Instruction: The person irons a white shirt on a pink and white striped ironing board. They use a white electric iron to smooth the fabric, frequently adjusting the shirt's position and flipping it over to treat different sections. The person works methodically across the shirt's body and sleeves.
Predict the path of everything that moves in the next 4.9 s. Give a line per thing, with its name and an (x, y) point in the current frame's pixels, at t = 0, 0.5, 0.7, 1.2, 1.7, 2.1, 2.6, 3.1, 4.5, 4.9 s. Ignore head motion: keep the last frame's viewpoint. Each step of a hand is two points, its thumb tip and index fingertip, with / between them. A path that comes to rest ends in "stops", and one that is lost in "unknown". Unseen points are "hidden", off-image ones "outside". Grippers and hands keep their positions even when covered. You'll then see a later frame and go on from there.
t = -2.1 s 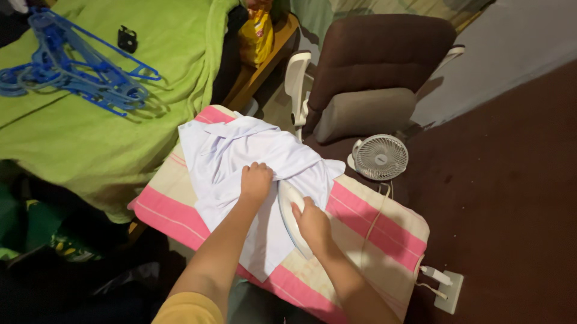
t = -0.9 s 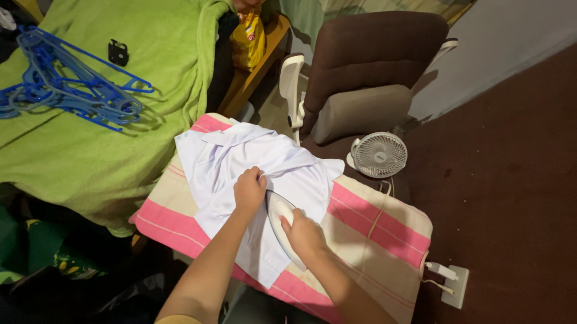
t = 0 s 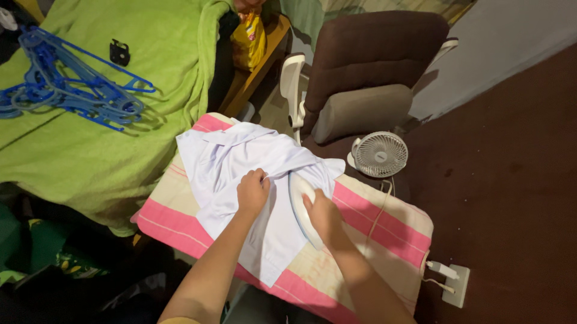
white electric iron: (306, 210) (306, 217) (301, 209) (290, 211) (289, 230) (284, 238) (273, 254) (289, 253) (306, 229) (309, 253)
left hand: (268, 179)/(264, 178) (267, 180)/(263, 179) (266, 180)/(263, 180) (265, 183)/(261, 184) (230, 238)/(216, 240) (225, 234)/(227, 233) (224, 234)/(227, 232) (247, 242)/(217, 237) (248, 244)/(217, 236) (247, 243)/(215, 241)
right hand: (305, 195)/(317, 195) (305, 205)/(315, 205) (300, 194)/(311, 197) (288, 196)/(300, 199) (286, 216)/(298, 216) (279, 228)/(292, 225) (267, 249)/(279, 240) (287, 246)/(299, 239) (303, 213)/(315, 212) (306, 244)/(317, 239)

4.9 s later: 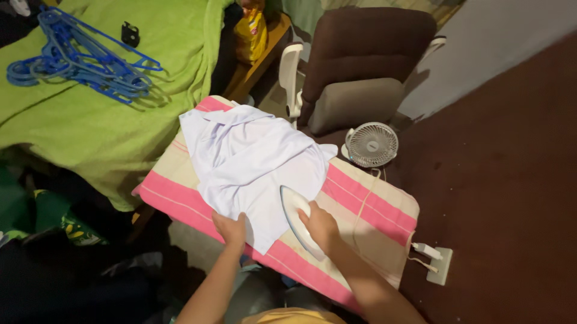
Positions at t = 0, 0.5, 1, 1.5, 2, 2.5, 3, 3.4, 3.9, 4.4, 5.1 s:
white shirt: (252, 165) (256, 161) (256, 167) (257, 179) (262, 179) (265, 177) (258, 174) (258, 175) (262, 173) (261, 171) (260, 176)
white electric iron: (301, 221) (358, 229) (361, 226) stops
left hand: (244, 213)/(213, 209) (254, 217)/(253, 216) (254, 226)/(257, 223) (252, 276)/(253, 270) (261, 230)/(249, 215) (258, 180)/(256, 185) (283, 195)/(283, 192) (296, 208)/(289, 190) (295, 190)/(293, 180) (294, 189)/(293, 179) (289, 244)/(288, 241)
right hand: (299, 211)/(310, 208) (376, 211)/(365, 221) (375, 199)/(372, 194) (295, 201)/(297, 204) (315, 219)/(319, 219) (321, 215)/(327, 212) (314, 175)/(319, 168) (326, 164)/(322, 155) (309, 185)/(299, 168) (312, 173)/(321, 157) (301, 232)/(298, 229)

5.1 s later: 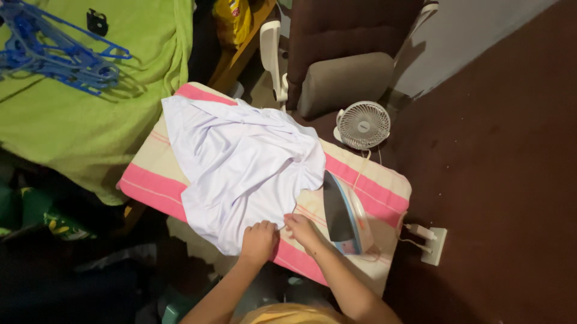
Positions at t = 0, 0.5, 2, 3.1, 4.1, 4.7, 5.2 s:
white electric iron: (345, 216) (345, 216) (295, 221) (281, 207) (276, 226) (290, 222) (286, 205)
left hand: (274, 234)/(272, 231) (290, 225)/(293, 213) (253, 175)/(249, 177) (215, 202)/(182, 201) (213, 199)/(208, 196) (244, 201)/(222, 188) (271, 164)/(266, 164)
right hand: (285, 221)/(283, 219) (374, 201)/(374, 202) (294, 213)/(307, 210) (281, 198)/(292, 197) (278, 220)/(283, 210) (291, 210)/(302, 208) (288, 196)/(300, 195)

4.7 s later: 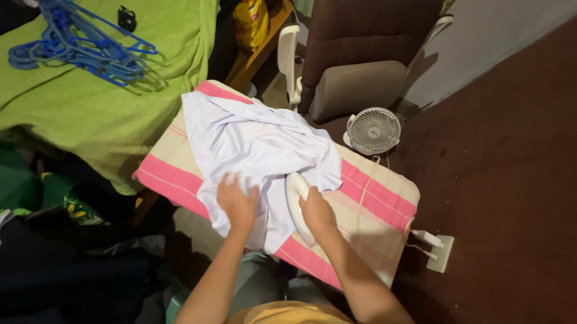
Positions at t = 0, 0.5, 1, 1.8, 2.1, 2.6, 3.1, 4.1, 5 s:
white electric iron: (300, 208) (297, 193) (302, 190) (307, 190) (303, 180) (309, 184) (301, 184) (311, 191) (305, 195)
left hand: (255, 189)/(234, 175) (283, 155)/(277, 154) (293, 154)/(288, 153) (294, 152)/(289, 153) (294, 152)/(291, 153) (294, 152)/(292, 153) (295, 143)/(292, 145) (275, 168)/(268, 156) (255, 183)/(250, 184)
right hand: (300, 199)/(311, 199) (298, 185)/(309, 186) (303, 181)/(314, 182) (309, 175)/(320, 181) (305, 164)/(317, 170) (311, 173)/(322, 177) (302, 170)/(313, 174) (311, 179)/(323, 181) (304, 182)/(315, 185)

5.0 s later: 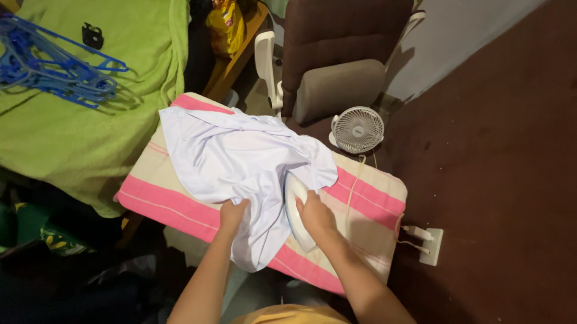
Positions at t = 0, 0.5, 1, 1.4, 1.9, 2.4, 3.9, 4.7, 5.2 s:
white electric iron: (299, 211) (299, 214) (300, 215) (296, 219) (299, 215) (291, 213) (302, 201) (297, 210) (288, 219)
left hand: (248, 200)/(242, 200) (266, 195)/(255, 196) (227, 191)/(225, 190) (276, 199)/(256, 197) (250, 188)/(246, 189) (247, 183)/(244, 186) (251, 187)/(247, 191) stops
right hand: (297, 198)/(309, 199) (296, 202)/(307, 201) (296, 202)/(308, 200) (294, 207)/(305, 205) (296, 202)/(307, 200) (288, 201)/(300, 199) (303, 186)/(316, 190) (295, 199)/(307, 199) (285, 208)/(298, 207)

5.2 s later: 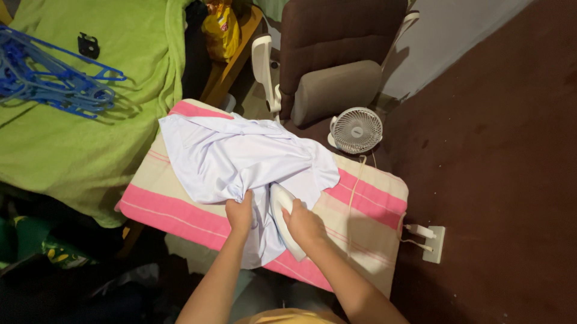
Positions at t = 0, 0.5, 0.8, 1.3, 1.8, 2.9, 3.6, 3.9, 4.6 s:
white shirt: (249, 171) (250, 174) (249, 176) (248, 175) (242, 175) (267, 211) (239, 203) (251, 200) (257, 199)
white electric iron: (287, 221) (300, 240) (318, 259) (358, 260) (364, 285) stops
left hand: (249, 190)/(245, 194) (246, 194)/(243, 197) (247, 203)/(238, 203) (236, 224)/(236, 227) (213, 229)/(213, 226) (258, 192)/(208, 125) (183, 138)/(201, 135) (216, 170)/(212, 166) (248, 169)/(256, 164)
right hand: (283, 209)/(296, 207) (294, 225)/(304, 219) (312, 233)/(320, 226) (360, 207)/(350, 220) (361, 190)/(362, 191) (293, 149)/(285, 155) (309, 134)/(308, 139) (305, 107)/(308, 107) (246, 186)/(235, 180)

